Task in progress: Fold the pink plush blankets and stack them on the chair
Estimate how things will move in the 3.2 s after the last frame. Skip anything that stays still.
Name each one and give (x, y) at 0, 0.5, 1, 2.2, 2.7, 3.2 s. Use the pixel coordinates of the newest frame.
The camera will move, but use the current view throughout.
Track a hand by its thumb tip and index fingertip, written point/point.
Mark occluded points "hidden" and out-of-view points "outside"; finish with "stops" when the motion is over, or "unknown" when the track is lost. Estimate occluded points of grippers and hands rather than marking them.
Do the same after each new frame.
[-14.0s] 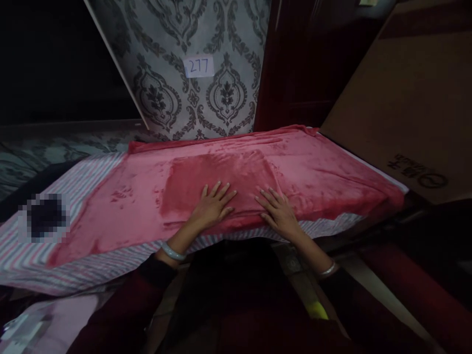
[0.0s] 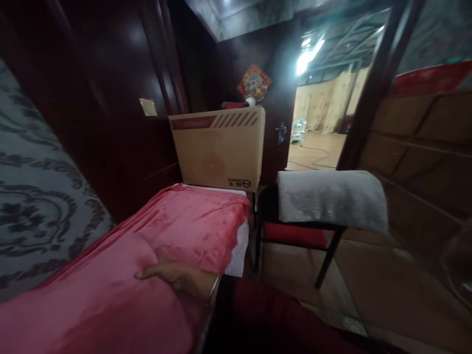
small folded pink plush blanket: (103, 300) (246, 216) (323, 188) (319, 194) stops
right hand: (140, 275)/(138, 276) (312, 182)/(294, 177) (372, 161)/(366, 165) (332, 169)/(327, 161) (334, 167)/(328, 157) (308, 299)/(283, 292)

